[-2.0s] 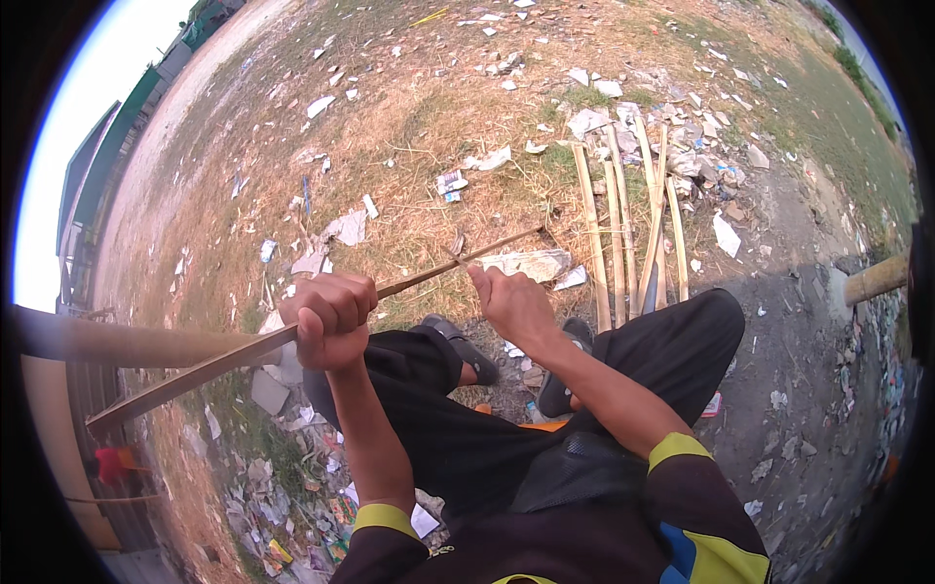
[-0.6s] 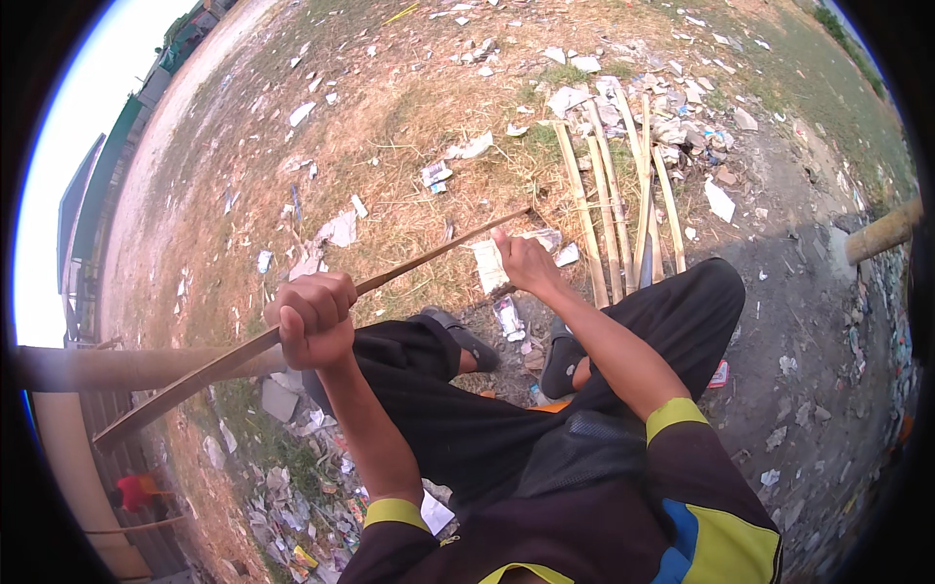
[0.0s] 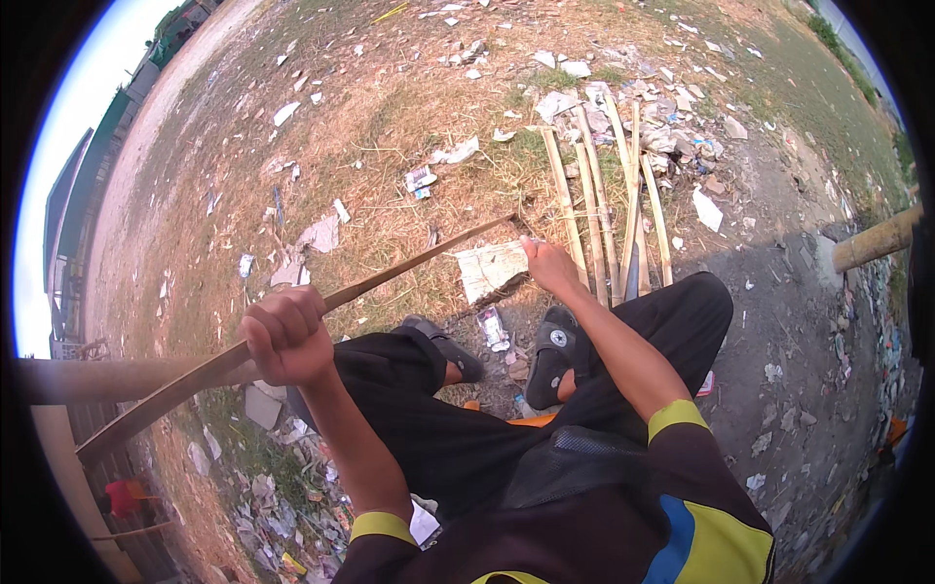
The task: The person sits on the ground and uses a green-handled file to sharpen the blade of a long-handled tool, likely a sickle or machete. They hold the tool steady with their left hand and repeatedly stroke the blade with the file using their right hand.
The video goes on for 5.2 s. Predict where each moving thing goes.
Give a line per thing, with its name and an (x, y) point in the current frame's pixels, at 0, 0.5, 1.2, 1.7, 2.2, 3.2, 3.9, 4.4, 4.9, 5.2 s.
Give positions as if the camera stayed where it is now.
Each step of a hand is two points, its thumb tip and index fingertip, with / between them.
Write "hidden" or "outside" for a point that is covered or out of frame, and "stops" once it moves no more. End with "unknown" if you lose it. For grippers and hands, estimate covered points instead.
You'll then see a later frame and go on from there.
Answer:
long brown bamboo strip: (339, 298) (346, 320) (347, 317) (359, 309) (345, 314) (342, 315) (338, 314) (356, 321) (342, 323) (346, 321)
small green-handled knife: (524, 238) (408, 299) (400, 302) (441, 289) (386, 306) (391, 307) (428, 279) (421, 296) (417, 289) (486, 255)
left hand: (241, 324)/(277, 348) (253, 344)/(298, 367) (266, 346)/(305, 365) (269, 351)/(311, 367) (251, 347)/(294, 367) (258, 347)/(297, 365) (253, 351)/(293, 369) (282, 365)/(304, 381) (283, 357)/(291, 376) (290, 347)/(294, 363)
right hand: (523, 241)/(534, 260) (410, 298)/(434, 328) (409, 304)/(423, 328) (450, 296)/(466, 322) (395, 307)/(411, 335) (395, 312)/(414, 336) (430, 286)/(439, 300) (434, 291)/(447, 310) (427, 295)/(440, 309) (487, 260)/(501, 284)

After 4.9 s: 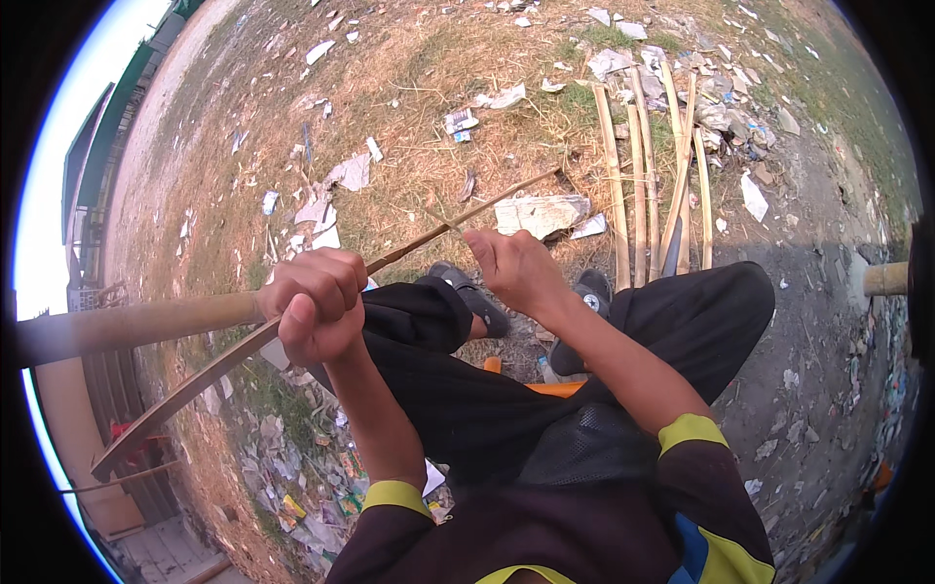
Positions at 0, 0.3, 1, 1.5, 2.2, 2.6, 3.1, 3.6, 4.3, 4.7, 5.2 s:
long brown bamboo strip: (378, 264) (383, 263) (377, 256) (369, 257) (366, 249) (358, 257) (357, 256) (361, 254) (373, 253) (372, 252) (368, 246)
small green-handled knife: (462, 232) (539, 204) (491, 207) (506, 196) (533, 185) (424, 235) (438, 230) (471, 213) (501, 206) (515, 201) (560, 205)
left hand: (303, 303)/(311, 323) (312, 290)/(315, 309) (291, 276)/(306, 310) (277, 269)/(302, 305) (270, 266)/(302, 302) (257, 266)/(293, 299) (269, 262)/(296, 298) (272, 264)/(299, 300) (290, 269)/(304, 301) stops
right hand: (474, 240)/(484, 256) (540, 210)/(550, 238) (498, 213)/(508, 241) (507, 198)/(517, 231) (534, 191)/(544, 217) (435, 235)/(453, 267) (450, 226)/(472, 262) (474, 224)/(488, 247) (507, 207)/(526, 243) (511, 210)/(524, 238) (556, 202)/(566, 231)

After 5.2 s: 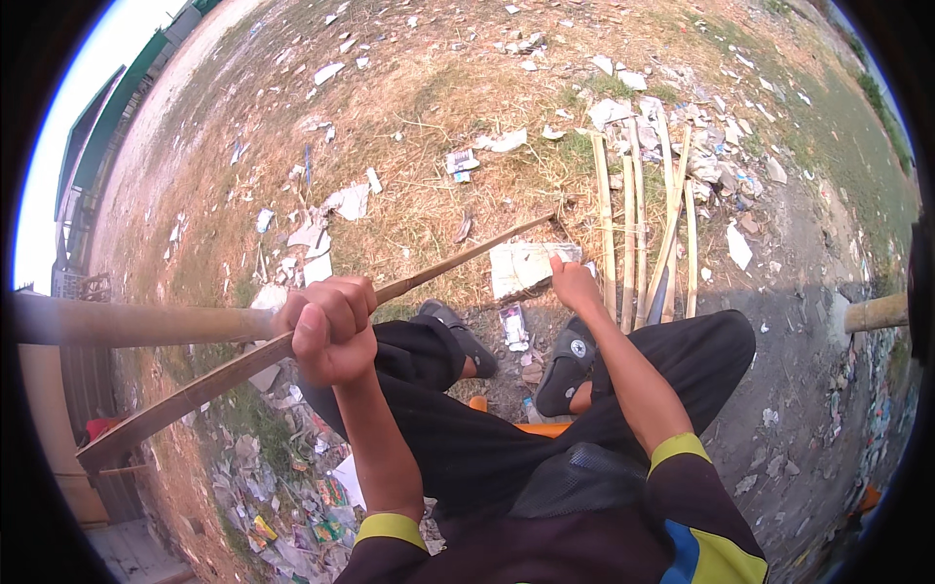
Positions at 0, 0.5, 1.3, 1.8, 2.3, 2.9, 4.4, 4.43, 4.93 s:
small green-handled knife: (552, 254) (465, 276) (510, 250) (477, 258) (516, 240) (588, 259) (426, 295) stops
left hand: (310, 311)/(319, 342) (330, 343)/(317, 348) (329, 318)/(330, 346) (302, 307)/(315, 347) (297, 299)/(304, 334) (284, 286)/(292, 320) (292, 300)/(324, 335) stops
right hand: (549, 252)/(556, 279) (479, 280)/(495, 301) (505, 258)/(512, 286) (490, 255)/(494, 282) (512, 241)/(520, 268) (569, 258)/(581, 267) (437, 309)/(451, 327) (435, 310)/(451, 328) (428, 308)/(446, 326)

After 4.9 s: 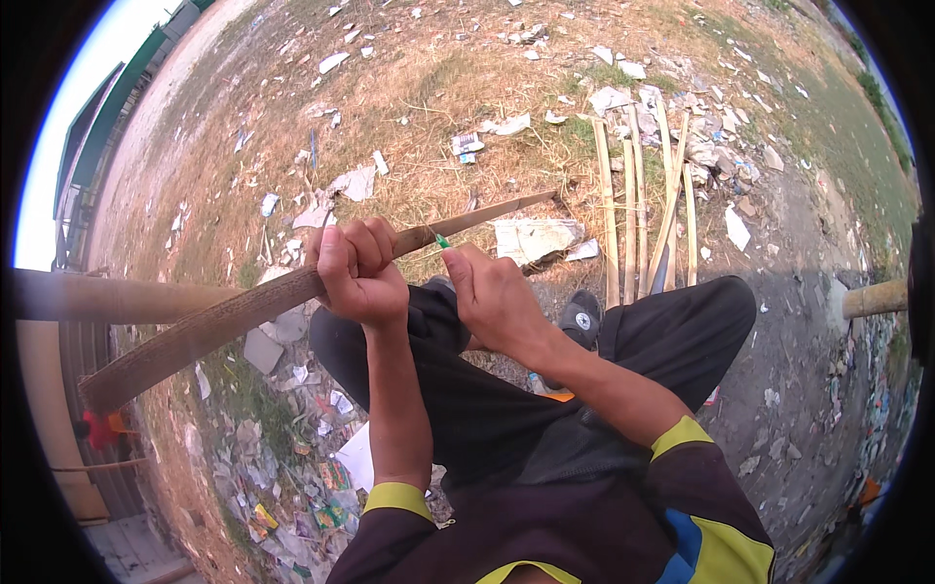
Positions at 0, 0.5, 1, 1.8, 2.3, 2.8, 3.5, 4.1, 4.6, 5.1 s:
long brown bamboo strip: (408, 241) (412, 238) (426, 242) (395, 234) (406, 239) (388, 232) (390, 246) (394, 237) (401, 238) (404, 235)
small green-handled knife: (443, 242) (487, 234) (486, 231) (486, 223) (519, 220) (525, 210) (472, 236) (495, 219) (523, 218) (548, 220)
left hand: (323, 232)/(345, 273) (339, 231)/(351, 271) (362, 257)/(355, 284) (321, 241)/(327, 278) (333, 252)/(332, 281) (309, 226)/(319, 262) (314, 235)/(324, 278) (318, 230)/(327, 271) (319, 235)/(330, 276) (308, 232)/(333, 277)
right hand: (447, 254)/(463, 276) (493, 243)/(496, 255) (494, 240)/(500, 257) (498, 235)/(500, 243) (527, 224)/(534, 247) (525, 215)/(539, 231) (478, 240)/(486, 259) (499, 221)/(511, 245) (524, 215)/(532, 235) (548, 220)/(556, 240)

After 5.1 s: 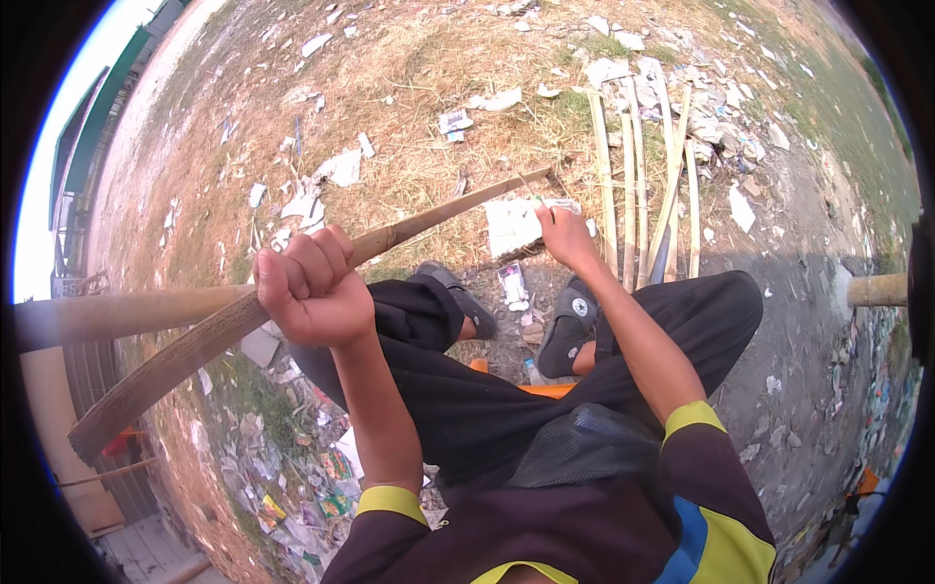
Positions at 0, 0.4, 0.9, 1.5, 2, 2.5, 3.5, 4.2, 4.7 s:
long brown bamboo strip: (365, 247) (364, 249) (367, 251) (362, 253) (410, 253) (404, 257) (391, 252) (371, 246) (371, 249)
small green-handled knife: (539, 204) (421, 237) (463, 230) (494, 221) (465, 259) (497, 227) (512, 203) (518, 192) (521, 212)
left hand: (260, 257)/(294, 298) (267, 255)/(297, 296) (287, 260)/(309, 297) (261, 279)/(314, 290) (294, 317)/(339, 324) (300, 307)/(330, 319) (290, 279)/(321, 307) (265, 256)/(301, 291) (279, 255)/(320, 287)
right hand: (539, 205)/(549, 225) (431, 245)/(446, 271) (466, 237)/(480, 261) (493, 233)/(503, 237) (469, 271)/(487, 266) (502, 240)/(517, 239) (518, 216)/(533, 216) (533, 202)/(534, 194) (520, 225)/(530, 224)

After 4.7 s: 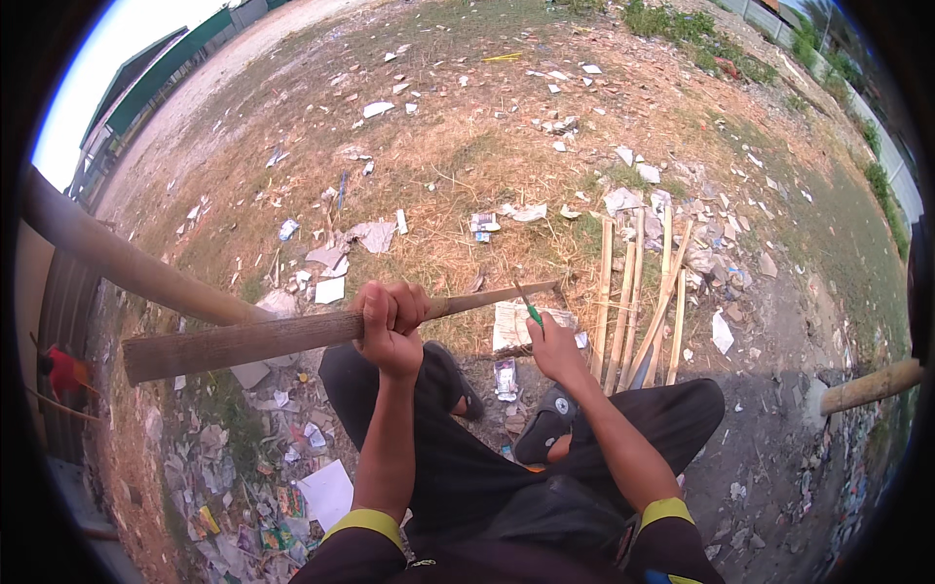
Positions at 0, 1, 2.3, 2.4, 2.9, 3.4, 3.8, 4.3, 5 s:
long brown bamboo strip: (435, 307) (437, 314) (457, 322) (462, 320) (463, 319) (464, 310) (457, 320) (474, 320) (459, 311)
small green-handled knife: (533, 312) (484, 326) (510, 321) (499, 322) (517, 316) (540, 296) (603, 324) (575, 340) (554, 308)
left hand: (365, 286)/(384, 323) (367, 294)/(380, 330) (398, 320)/(393, 341) (406, 319)/(398, 344) (404, 330)/(396, 349) (406, 326)/(389, 340) (405, 333)/(389, 345) (423, 333)/(405, 347) (386, 297)/(393, 336)
right hand: (531, 322)/(538, 324) (482, 337)/(497, 340) (508, 331)/(521, 332) (501, 335)/(513, 338) (517, 327)/(528, 331) (542, 311)/(554, 311) (601, 327)/(608, 327) (570, 336)/(579, 339) (549, 316)/(558, 317)

